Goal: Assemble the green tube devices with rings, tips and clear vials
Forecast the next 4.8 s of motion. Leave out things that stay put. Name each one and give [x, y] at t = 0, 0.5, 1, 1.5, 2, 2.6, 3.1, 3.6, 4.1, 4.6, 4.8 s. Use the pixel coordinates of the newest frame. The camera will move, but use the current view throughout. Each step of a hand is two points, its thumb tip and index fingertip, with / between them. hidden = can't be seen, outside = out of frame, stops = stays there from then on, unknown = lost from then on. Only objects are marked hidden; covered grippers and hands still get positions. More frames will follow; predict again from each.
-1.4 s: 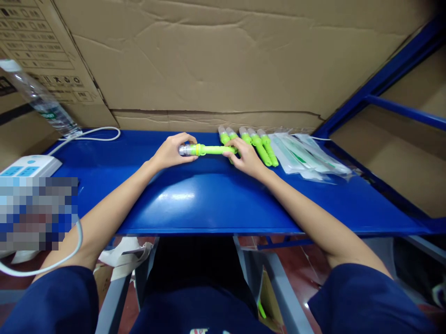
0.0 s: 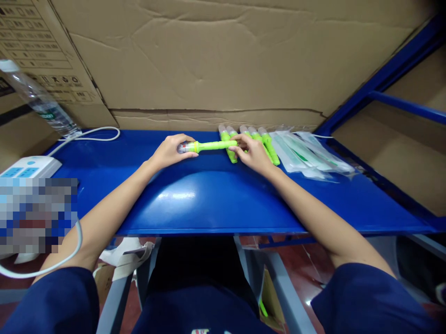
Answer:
green tube device with clear cap: [207, 146] [211, 148] [210, 150] [204, 151] [203, 161] [205, 157] [213, 149] [206, 150] stops
left hand: [198, 156]/[196, 144] [200, 157]/[199, 144] [199, 155]/[200, 141] [189, 148]/[194, 141] [196, 152]/[199, 151] [196, 150]/[201, 144] [187, 150]/[190, 142] [197, 164]/[206, 152] [197, 161]/[203, 149] [195, 158]/[199, 146] [195, 158]/[198, 147]
right hand: [226, 147]/[230, 144] [231, 143]/[236, 154] [228, 147]/[237, 162] [215, 161]/[222, 168] [207, 175]/[222, 182] [207, 165]/[216, 178] [212, 152]/[215, 169] [208, 168]/[210, 167] [290, 130]/[296, 122] [291, 140]/[290, 142] [289, 140]/[290, 140]

